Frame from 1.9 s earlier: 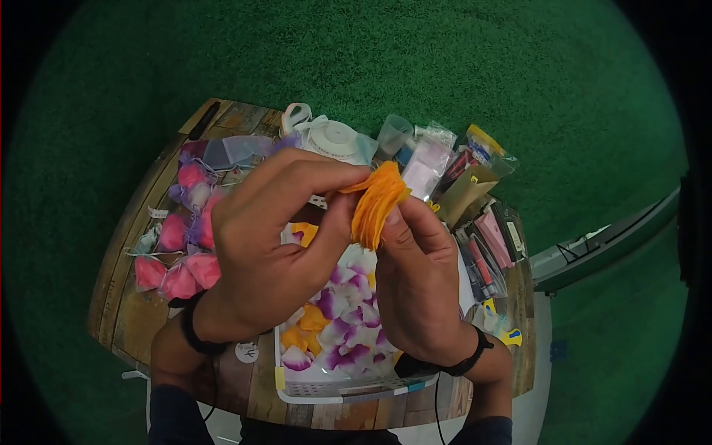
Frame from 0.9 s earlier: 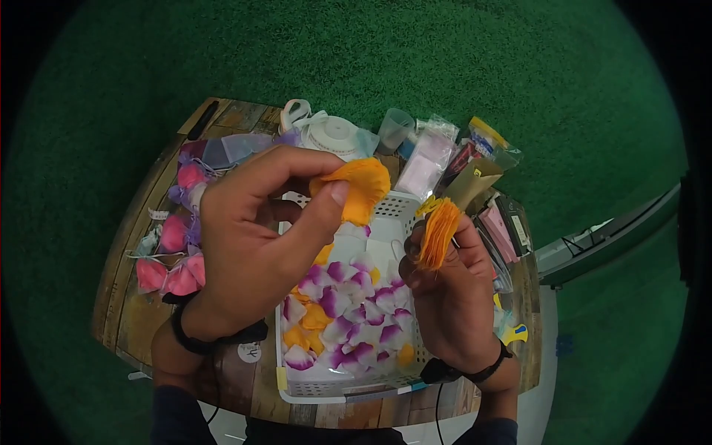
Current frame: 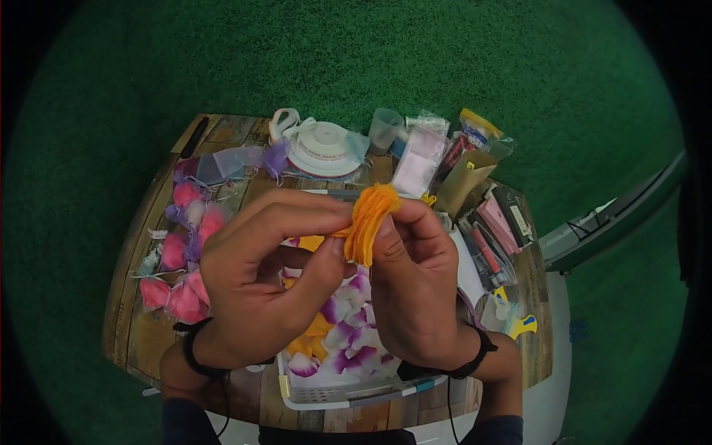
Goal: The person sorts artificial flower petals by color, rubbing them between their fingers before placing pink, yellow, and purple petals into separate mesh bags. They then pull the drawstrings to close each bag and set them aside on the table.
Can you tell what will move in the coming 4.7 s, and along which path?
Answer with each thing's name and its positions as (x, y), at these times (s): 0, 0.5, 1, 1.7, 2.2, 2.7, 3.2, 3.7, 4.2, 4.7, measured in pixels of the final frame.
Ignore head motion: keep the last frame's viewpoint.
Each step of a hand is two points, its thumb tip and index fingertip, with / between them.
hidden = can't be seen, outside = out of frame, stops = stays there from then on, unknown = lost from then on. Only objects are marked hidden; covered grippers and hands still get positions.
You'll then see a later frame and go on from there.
stack of orange-yellow petals: (368, 221) (333, 228) (352, 254) (353, 244) (380, 269) (390, 272) (447, 269) (487, 276) (495, 272) (447, 338)
small clump of orange-yellow petals: (317, 326) (317, 326) (317, 326) (317, 326) (317, 326) (317, 326) (317, 326) (321, 325) (326, 323) (382, 303)
left hand: (339, 252)/(343, 213) (348, 256)/(348, 178) (342, 245)/(357, 214) (350, 250)/(358, 237) (374, 281)/(383, 271) (380, 282)/(382, 281) (362, 305)/(363, 294) (320, 336)/(329, 323) (324, 331)/(329, 320) (392, 314)/(390, 293)
right hand: (388, 219)/(371, 201) (360, 238)/(359, 216) (362, 247)/(359, 216) (368, 259)/(365, 228) (396, 275)/(394, 264) (397, 283)/(396, 271) (454, 277)/(456, 270) (494, 280)/(495, 275) (503, 278)/(503, 270) (455, 340)/(456, 324)

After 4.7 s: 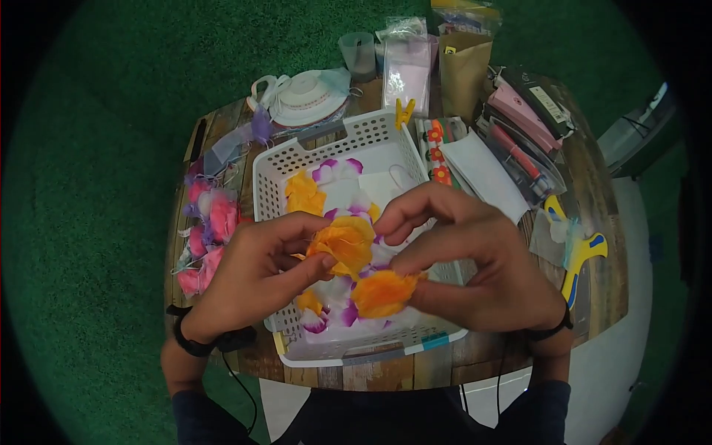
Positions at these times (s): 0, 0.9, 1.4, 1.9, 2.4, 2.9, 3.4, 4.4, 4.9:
stack of orange-yellow petals: (384, 293) (436, 229) (381, 275) (383, 248) (371, 268) (463, 203) (429, 229) (438, 179) (434, 196)
small clump of orange-yellow petals: (343, 246) (358, 210) (367, 219) (380, 218) (374, 243) (372, 165) (392, 161) (405, 189) (395, 176)
left hand: (330, 259)/(337, 233) (339, 232)/(344, 190) (346, 242)/(354, 193) (360, 247)/(365, 198) (360, 247)/(364, 232) (343, 174)/(341, 153) (368, 167)/(365, 142) (407, 221)/(397, 167) (395, 206)/(398, 164)
right hand: (408, 293)/(395, 270) (443, 249)/(437, 214) (399, 281)/(385, 255) (410, 261)/(403, 236) (404, 285)/(388, 264) (472, 215)/(441, 184) (442, 245)/(406, 206) (441, 209)/(438, 179) (442, 229)/(449, 192)

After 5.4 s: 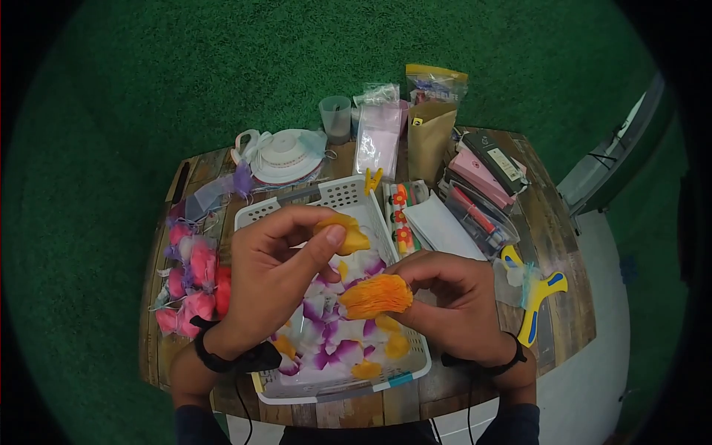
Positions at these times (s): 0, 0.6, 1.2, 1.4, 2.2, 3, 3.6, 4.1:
stack of orange-yellow petals: (376, 296) (385, 281) (384, 269) (378, 269) (427, 235) (413, 238) (389, 267) (395, 262)
left hand: (338, 235)/(341, 221) (358, 288)/(375, 265) (369, 293)/(367, 251) (369, 291)/(368, 251) (385, 271)/(387, 248) (373, 288)/(373, 281) (364, 281)/(382, 269) (368, 293)/(402, 268)
right hand: (394, 313)/(390, 285) (395, 299)/(394, 247) (406, 292)/(414, 256) (402, 289)/(410, 263) (450, 246)/(449, 222) (433, 239)/(425, 227) (399, 263)/(397, 261) (410, 260)/(402, 256)

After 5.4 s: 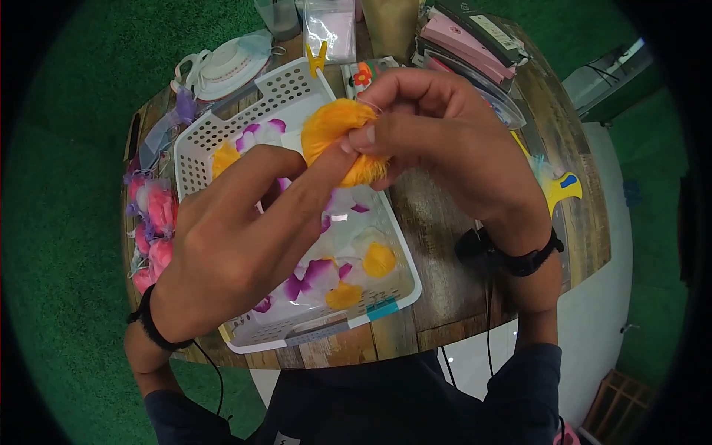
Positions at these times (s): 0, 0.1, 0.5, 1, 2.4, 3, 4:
stack of orange-yellow petals: (343, 141) (359, 124) (372, 104) (355, 140) (344, 234) (349, 259) (312, 202)
single yellow petal: (378, 260) (378, 260) (396, 254) (372, 243) hidden hidden hidden
left hand: (297, 201)/(342, 159) (312, 218)/(351, 181) (365, 272)/(372, 264) (339, 261)/(350, 251) (324, 287)/(318, 232) (323, 320)/(312, 245) (300, 195)/(317, 159)
right hand: (362, 138)/(353, 120) (381, 118)/(369, 103) (397, 96)/(388, 88) (373, 133)/(364, 115) (345, 218)/(334, 216) (357, 245)/(330, 222) (329, 209)/(314, 190)

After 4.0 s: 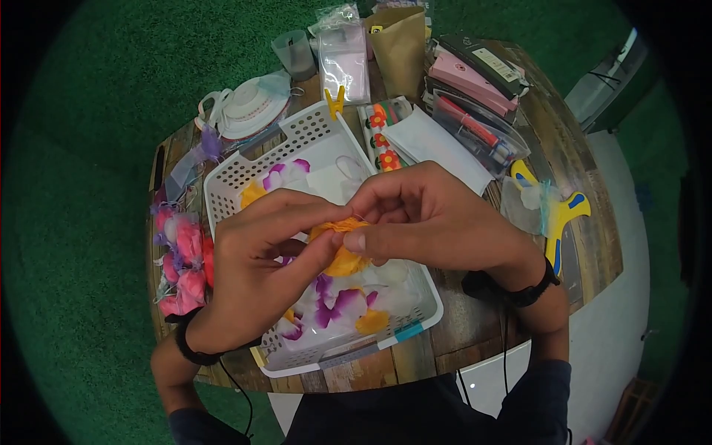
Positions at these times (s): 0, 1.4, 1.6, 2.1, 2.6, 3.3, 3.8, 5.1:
stack of orange-yellow petals: (340, 245) (348, 220) (346, 213) (348, 212) (353, 217) (351, 223) (350, 210) (333, 196)
left hand: (330, 238)/(343, 208) (341, 243)/(345, 204) (330, 228)/(339, 203) (316, 215)/(331, 189) (336, 265)/(373, 210) (333, 261)/(357, 224) (338, 237)/(338, 197) (329, 207)/(342, 174)
right hand: (355, 251)/(342, 233) (359, 215)/(354, 197) (364, 221)/(353, 196) (358, 229)/(349, 205) (367, 242)/(351, 211) (368, 243)/(350, 213) (358, 231)/(350, 200) (373, 206)/(355, 191)

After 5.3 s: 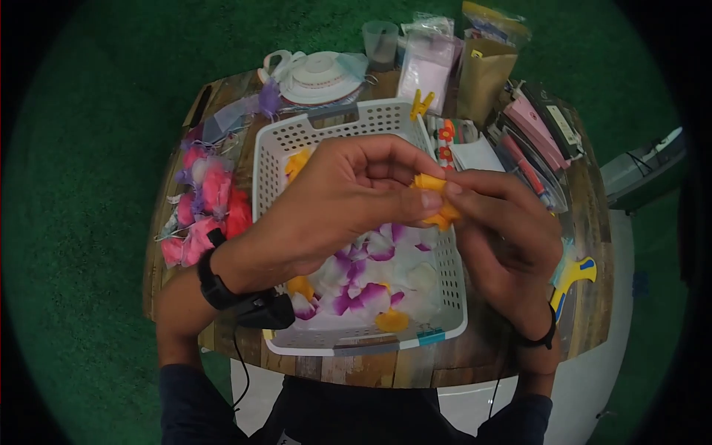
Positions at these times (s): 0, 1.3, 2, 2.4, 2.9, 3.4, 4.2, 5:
stack of orange-yellow petals: (436, 199) (541, 148) (566, 144) (457, 239) (424, 275) (409, 276) (384, 280) (419, 233)
lilac mesh drawstring bag: (236, 113) (236, 113) (225, 91) (300, 140) (389, 233) (393, 249) (389, 220) (421, 217)
left hand: (433, 201)/(440, 175) (409, 120)/(402, 121) (218, 109)/(215, 106) (258, 174)/(270, 153) (347, 234)/(364, 217) (393, 232)/(397, 232) (368, 208)/(370, 212) (404, 220)/(398, 218)
right hand: (456, 220)/(455, 192) (552, 157)/(535, 144) (572, 152)/(555, 139) (466, 241)/(465, 218) (459, 273)/(447, 252) (449, 269)/(433, 248) (425, 277)/(400, 260) (457, 250)/(446, 221)

